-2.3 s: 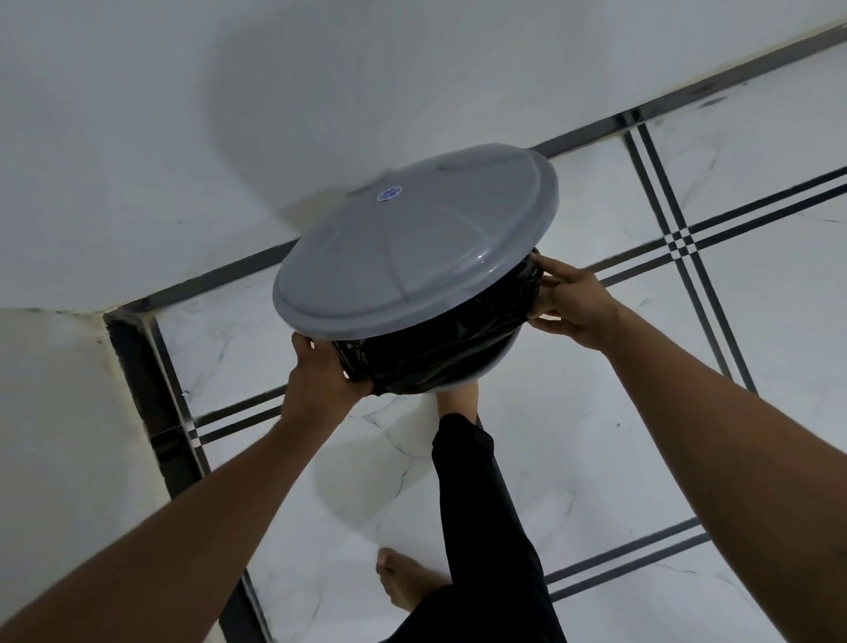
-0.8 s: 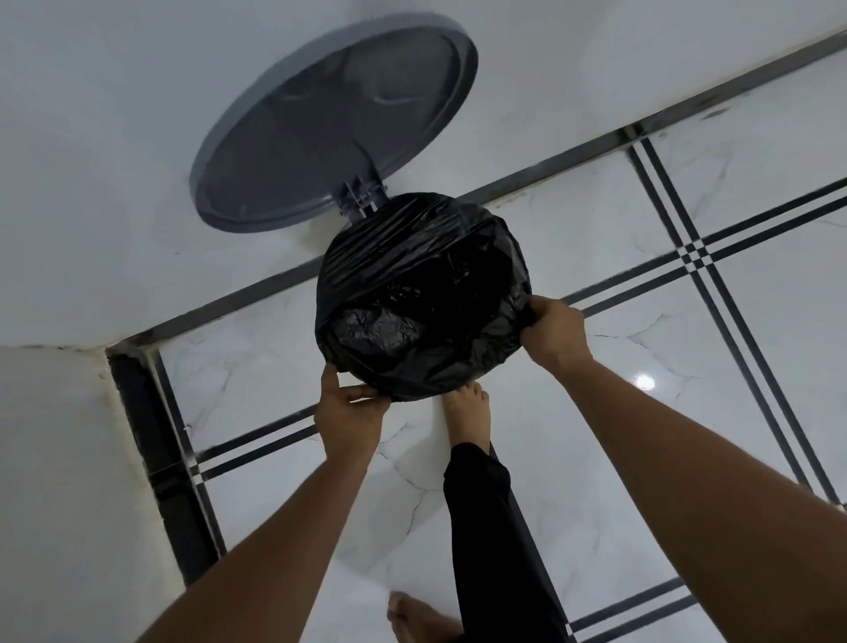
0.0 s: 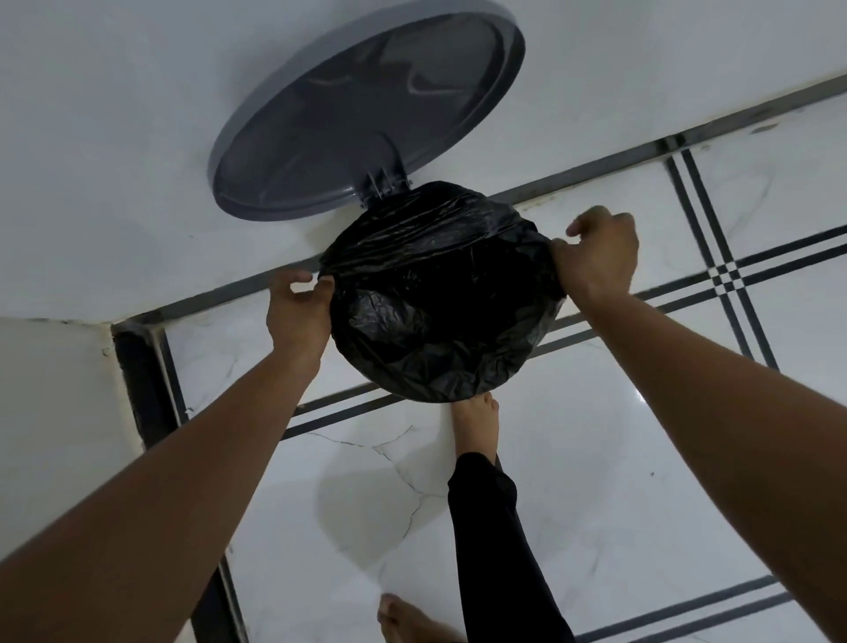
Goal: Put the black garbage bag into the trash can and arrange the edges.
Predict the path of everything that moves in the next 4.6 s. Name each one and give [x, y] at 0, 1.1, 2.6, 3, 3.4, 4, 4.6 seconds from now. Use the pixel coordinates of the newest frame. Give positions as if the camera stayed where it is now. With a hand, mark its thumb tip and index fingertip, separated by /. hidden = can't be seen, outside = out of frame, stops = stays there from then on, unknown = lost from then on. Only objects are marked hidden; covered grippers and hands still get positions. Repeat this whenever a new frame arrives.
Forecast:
black garbage bag: [442, 292] [452, 306] [456, 397] [434, 307] [434, 306] [431, 304] [441, 284]
left hand: [330, 274]/[314, 277] [333, 246]/[345, 253] [329, 358]/[326, 351] [353, 384]/[342, 350] [367, 396]/[349, 365] [340, 369]/[368, 369] [342, 348]/[367, 349]
right hand: [563, 242]/[569, 237] [507, 203]/[499, 197] [549, 329]/[540, 313] [548, 348]/[524, 310] [539, 336]/[537, 327] [538, 327]/[529, 325] [419, 317]/[426, 319]

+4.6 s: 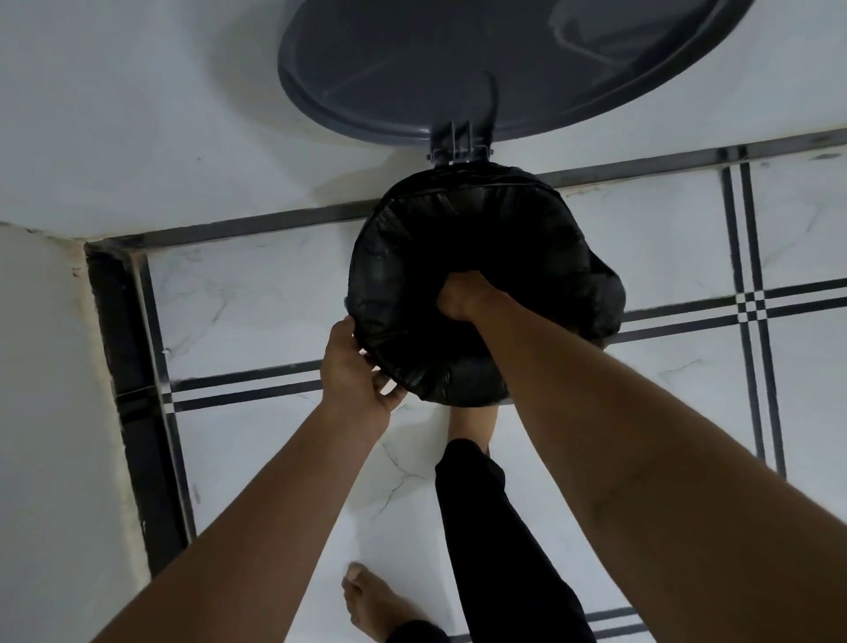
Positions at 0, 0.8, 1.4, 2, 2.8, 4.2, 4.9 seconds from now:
black garbage bag: [476, 265] [484, 279] [485, 284] stops
left hand: [362, 321]/[387, 325] [371, 316]/[388, 326] [374, 311]/[371, 330] [409, 380]/[389, 332] [378, 359]/[380, 354] [362, 299]/[371, 313] [338, 272]/[327, 293]
right hand: [442, 296]/[446, 298] [452, 309]/[457, 304] [546, 353]/[553, 354] [582, 376]/[582, 354] [581, 346]/[577, 335] [618, 293]/[575, 308] [629, 279]/[611, 292]

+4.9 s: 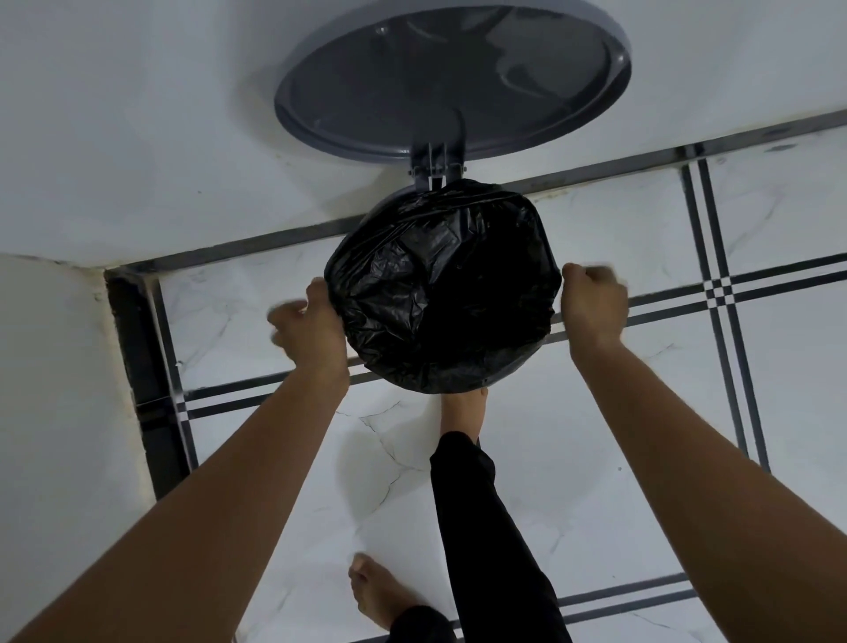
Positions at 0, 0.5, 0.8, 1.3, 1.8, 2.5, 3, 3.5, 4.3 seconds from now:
left hand: [319, 281]/[312, 300] [347, 231]/[360, 217] [339, 228]/[362, 222] [361, 198]/[366, 233] [315, 241]/[317, 246] [346, 351]/[346, 334] [333, 326]/[355, 327] [337, 320]/[359, 321] [351, 246]/[344, 251]
right hand: [571, 271]/[561, 285] [494, 179]/[487, 184] [486, 185]/[483, 188] [482, 187]/[493, 209] [528, 176]/[522, 196] [549, 298]/[534, 299] [415, 293]/[417, 290] [424, 307]/[435, 305] [509, 301]/[505, 273]

